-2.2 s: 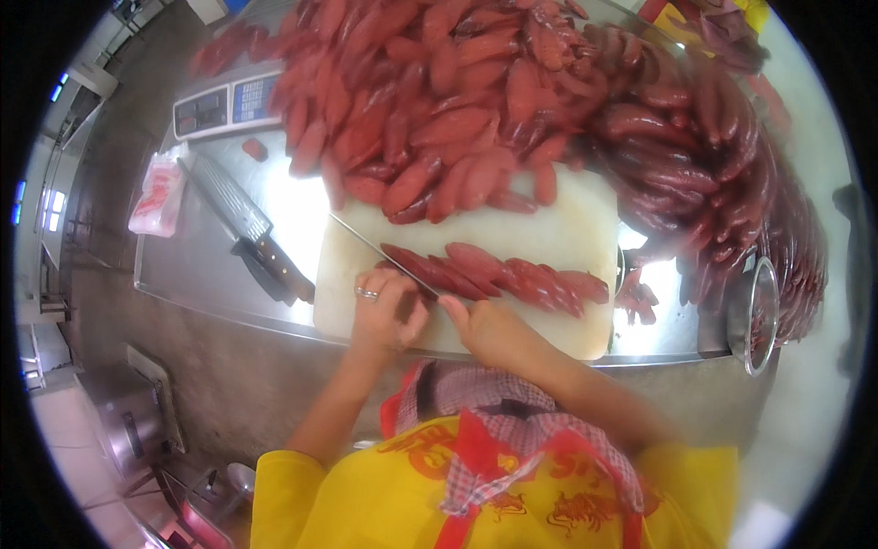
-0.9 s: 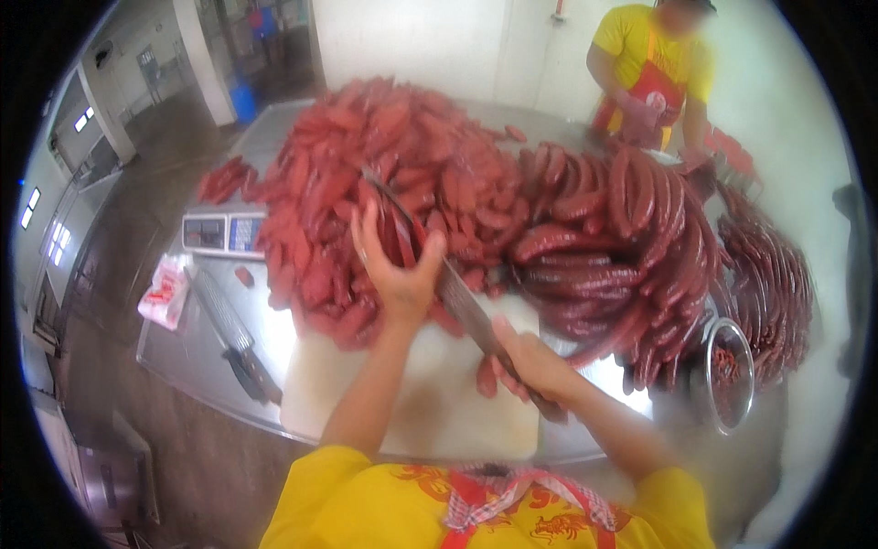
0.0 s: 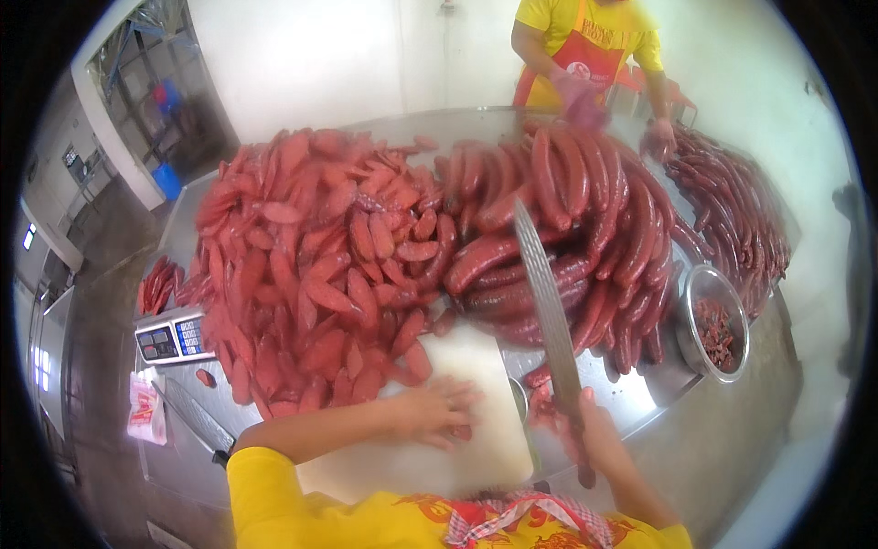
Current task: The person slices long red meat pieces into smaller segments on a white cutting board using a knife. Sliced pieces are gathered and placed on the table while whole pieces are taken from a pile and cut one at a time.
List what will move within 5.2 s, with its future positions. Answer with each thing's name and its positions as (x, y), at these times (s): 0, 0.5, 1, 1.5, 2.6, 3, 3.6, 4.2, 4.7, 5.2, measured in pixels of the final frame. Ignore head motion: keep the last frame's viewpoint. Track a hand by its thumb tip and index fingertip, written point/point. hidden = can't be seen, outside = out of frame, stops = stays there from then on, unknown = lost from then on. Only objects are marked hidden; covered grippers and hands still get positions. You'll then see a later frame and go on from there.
long kitchen knife: (554, 336) (562, 333) (576, 343) (586, 348) (493, 400) (516, 371) (492, 431) (469, 432) (472, 461) (526, 459)
long red sausage: (442, 250) (442, 250) (441, 235) (357, 232) (401, 485) (322, 488) (407, 471) (405, 468) (410, 470) (416, 467)
single red sausage slice: (460, 423) (341, 175) hidden hidden hidden hidden hidden hidden hidden hidden
left hand: (453, 427)/(471, 398) (369, 189)/(347, 167) (445, 229)/(418, 212) (368, 214)/(362, 208) (369, 469)/(313, 467) (331, 469)/(310, 445) (467, 471)/(448, 458) (458, 465)/(438, 436) (459, 471)/(452, 447) (470, 463)/(450, 435)
right hand: (588, 385)/(563, 430) (596, 386)/(570, 430) (607, 394)/(578, 438) (616, 408)/(583, 451) (554, 440)/(556, 470) (575, 430)/(565, 461) (563, 462)/(568, 471) (549, 468)/(569, 464) (506, 493)/(535, 488) (565, 513)/(574, 524)

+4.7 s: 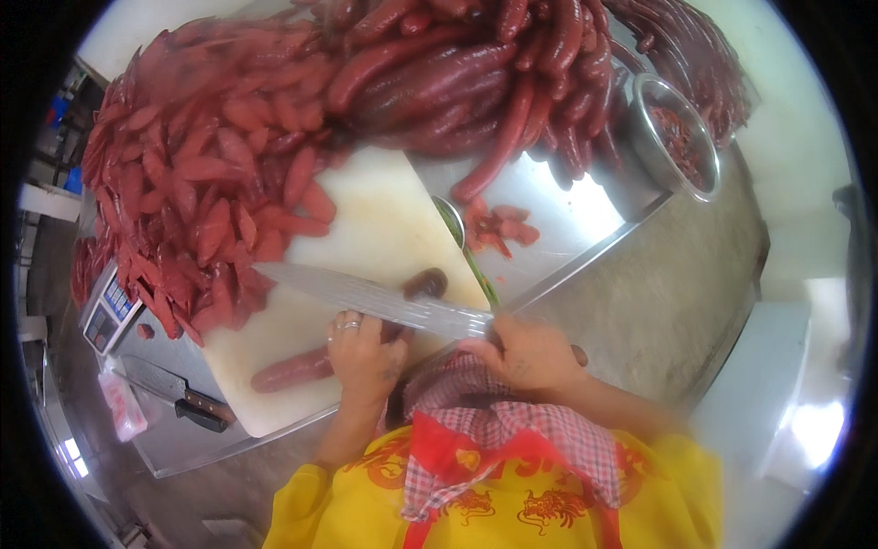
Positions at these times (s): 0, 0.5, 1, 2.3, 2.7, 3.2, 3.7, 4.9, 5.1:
long kitchen knife: (412, 312) (482, 299) (419, 300) (408, 307) (438, 283) (505, 283) (440, 272) (437, 296) (451, 314)
left hand: (404, 328)/(385, 300) (413, 315)/(377, 285) (400, 313)/(379, 297) (422, 329)/(385, 307) (420, 329)/(387, 309) (416, 330)/(381, 303) (416, 333)/(397, 323) (417, 335)/(399, 332) (416, 335)/(399, 331)
right hand: (463, 346)/(500, 333) (544, 361)/(560, 374) (475, 356)/(507, 353) (476, 343)/(509, 344) (506, 315)/(538, 317) (566, 321)/(571, 361) (537, 303)/(547, 302) (535, 316)/(552, 310) (550, 318)/(572, 306)

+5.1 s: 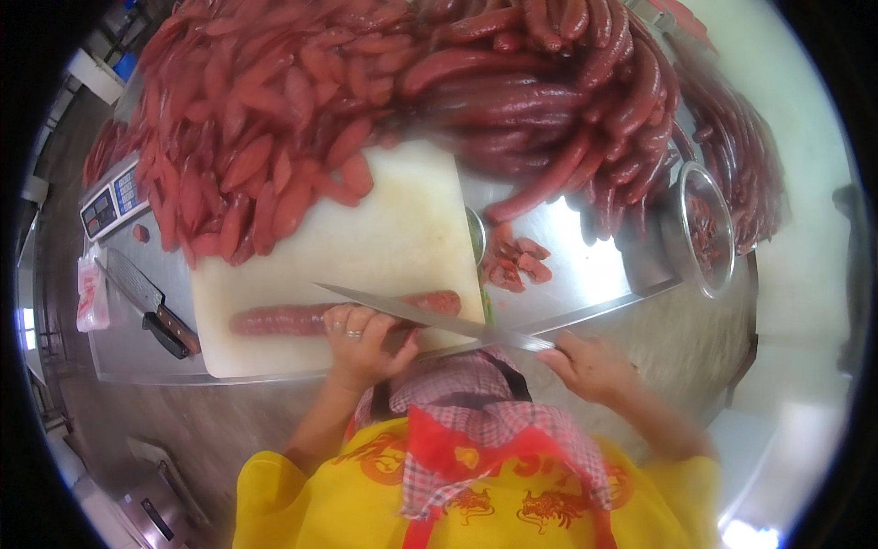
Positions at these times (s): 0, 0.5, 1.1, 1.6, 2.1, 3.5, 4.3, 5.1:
long kitchen knife: (446, 323) (400, 288) (380, 289) (353, 292) (334, 293) (358, 329) (357, 343) (288, 325)
long red sausage: (346, 317) (342, 317) (332, 317) (317, 318) (308, 318) (305, 312) (315, 304) (310, 303)
left hand: (407, 331)/(394, 322) (408, 331)/(394, 322) (391, 334)/(377, 322) (381, 336)/(368, 325) (371, 338)/(358, 328) (322, 339)/(307, 329) (303, 341)/(287, 329) (276, 341)/(264, 331)
right hand: (538, 357)/(560, 353) (490, 324)/(507, 329) (477, 333)/(491, 325) (442, 327)/(467, 330) (415, 322)/(441, 327) (451, 369)/(477, 371) (437, 380)/(466, 383) (338, 365)/(375, 363)

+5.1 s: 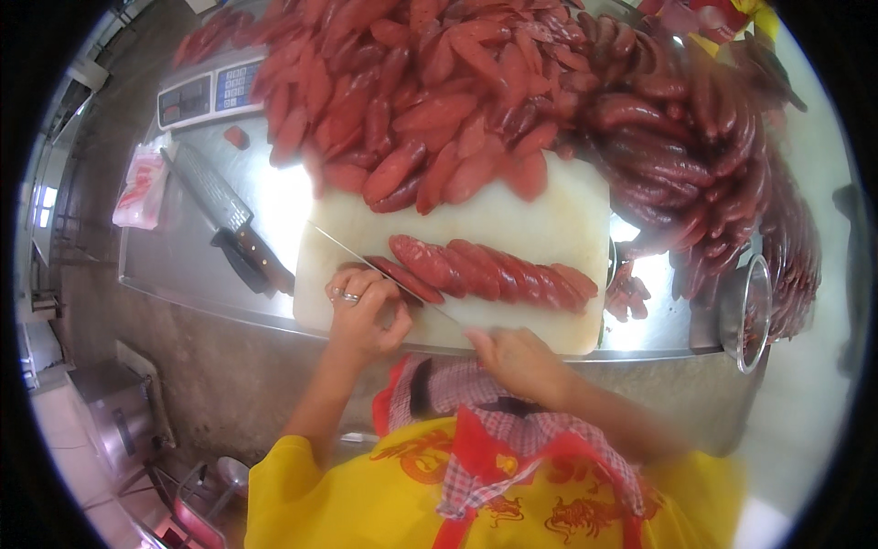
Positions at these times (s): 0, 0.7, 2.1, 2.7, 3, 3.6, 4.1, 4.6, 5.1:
long kitchen knife: (412, 292) (444, 318) (592, 331) (569, 204) (600, 62) (664, 203) (664, 230) (670, 249) (675, 242)
long red sausage: (453, 277) (475, 276) (522, 278) (494, 91) outside hidden hidden hidden hidden
few red sausage slices: hidden hidden hidden (544, 262) (544, 262) (544, 262) (580, 229) (625, 165) hidden
left hand: (394, 305)/(392, 292) (404, 320)/(399, 302) (477, 245)/(465, 219) (526, 119)/(460, 55) outside (514, 90)/(539, 24) (566, 235)/(580, 216) (612, 172)/(618, 157) (559, 167)/(569, 157)
right hand: (468, 347)/(490, 352) (535, 374)/(548, 378) (625, 356)/(616, 399) (613, 225)/(604, 294) (637, 106)/(604, 168) (681, 268)/(641, 305) (677, 294)/(634, 325) (678, 308)/(635, 337) (680, 310)/(637, 337)

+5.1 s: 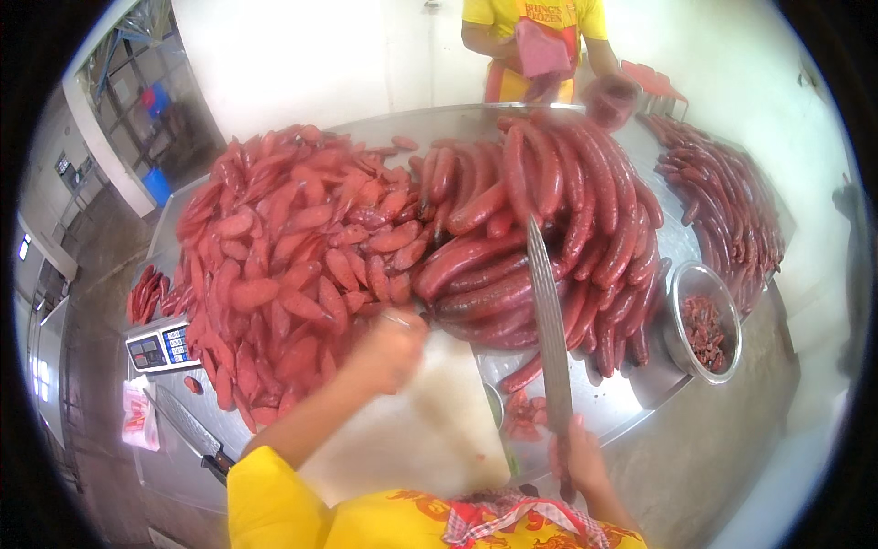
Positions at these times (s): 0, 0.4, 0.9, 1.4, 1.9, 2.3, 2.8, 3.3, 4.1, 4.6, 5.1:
long kitchen knife: (553, 350) (545, 352) (547, 357) (543, 368) (540, 361) (540, 361) (560, 376) (543, 364) (585, 362) (575, 355) (600, 370)
left hand: (413, 348)/(420, 334) (397, 225)/(401, 218) (408, 276)/(387, 259) (394, 321)/(398, 295) (411, 252)/(415, 246) (415, 254)/(417, 234) (422, 255)/(410, 227) (417, 261)/(411, 250) (412, 266)/(408, 242) (410, 255)/(408, 241) (398, 218)/(394, 221)
right hand: (580, 411)/(552, 449) (570, 412)/(543, 451) (573, 427)/(546, 462) (567, 430)/(539, 465) (564, 423)/(535, 458) (562, 423)/(534, 460) (576, 440)/(543, 473) (558, 436)/(538, 455) (584, 433)/(540, 455) (575, 434)/(534, 459) (590, 452)/(547, 473)

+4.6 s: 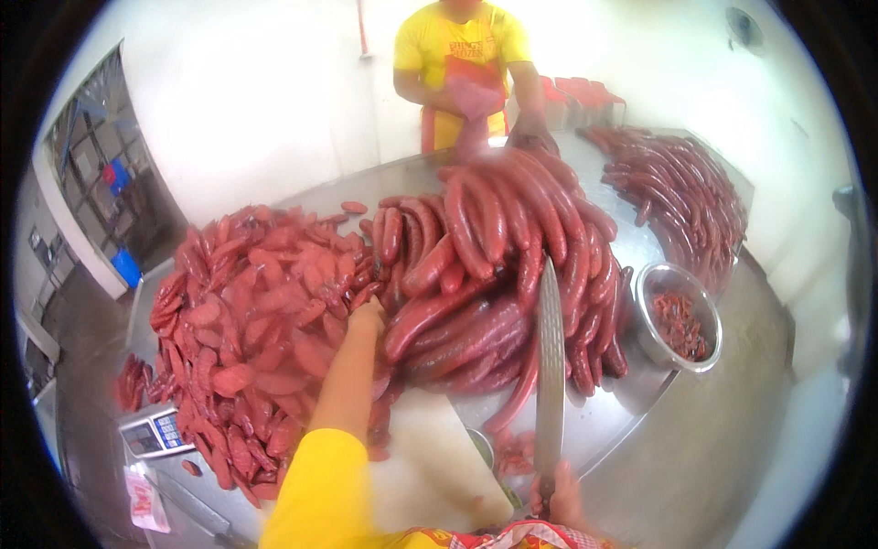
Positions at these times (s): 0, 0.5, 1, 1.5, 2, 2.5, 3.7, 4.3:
long kitchen knife: (550, 384) (577, 393) (559, 389) (531, 408) (457, 462) (472, 509) (504, 466) (460, 474)
short red sausage: hidden (346, 285) (313, 252) (407, 524) (397, 532) (324, 486) (382, 526) (391, 525)
left hand: (377, 318)/(372, 303) (357, 285)/(354, 288) (296, 290)/(297, 259) (418, 540)/(392, 516) (442, 532)/(412, 514) (347, 499)/(304, 484) (423, 526)/(395, 508) (457, 519)/(430, 492)
right hand: (567, 457)/(533, 488) (585, 471)/(548, 499) (583, 461)/(547, 497) (572, 469)/(547, 505) (521, 495)/(529, 518) (538, 520)/(532, 528) (560, 495)/(560, 513) (537, 507)/(542, 511)

